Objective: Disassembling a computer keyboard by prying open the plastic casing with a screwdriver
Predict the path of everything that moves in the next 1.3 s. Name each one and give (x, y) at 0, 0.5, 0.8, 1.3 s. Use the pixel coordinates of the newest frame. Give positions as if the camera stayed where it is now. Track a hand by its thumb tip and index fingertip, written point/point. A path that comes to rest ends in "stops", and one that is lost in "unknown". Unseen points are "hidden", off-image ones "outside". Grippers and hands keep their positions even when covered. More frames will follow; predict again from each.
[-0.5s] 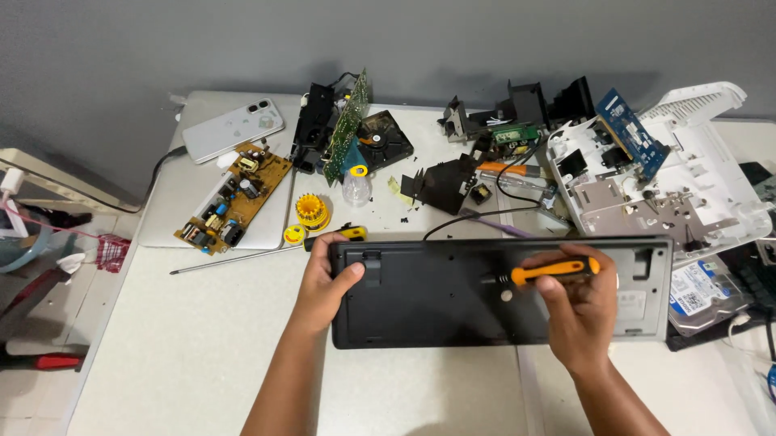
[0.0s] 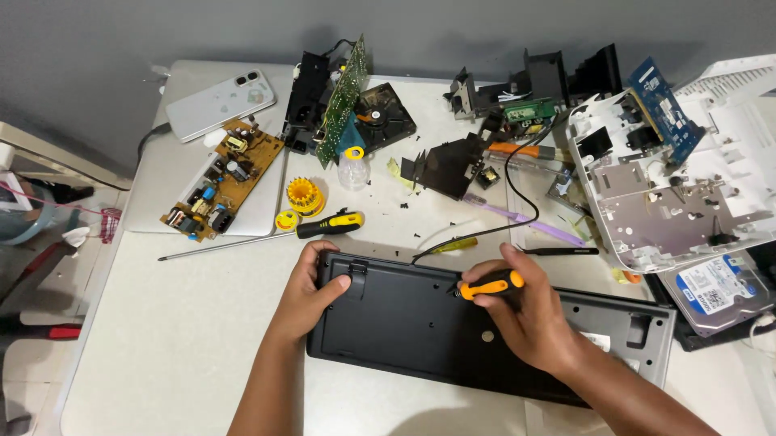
orange and black screwdriver: (485, 286) (447, 290) (440, 294) (446, 279)
right hand: (483, 296)/(504, 247) (448, 301)/(441, 273) (442, 301)/(430, 281) (452, 291)/(441, 266)

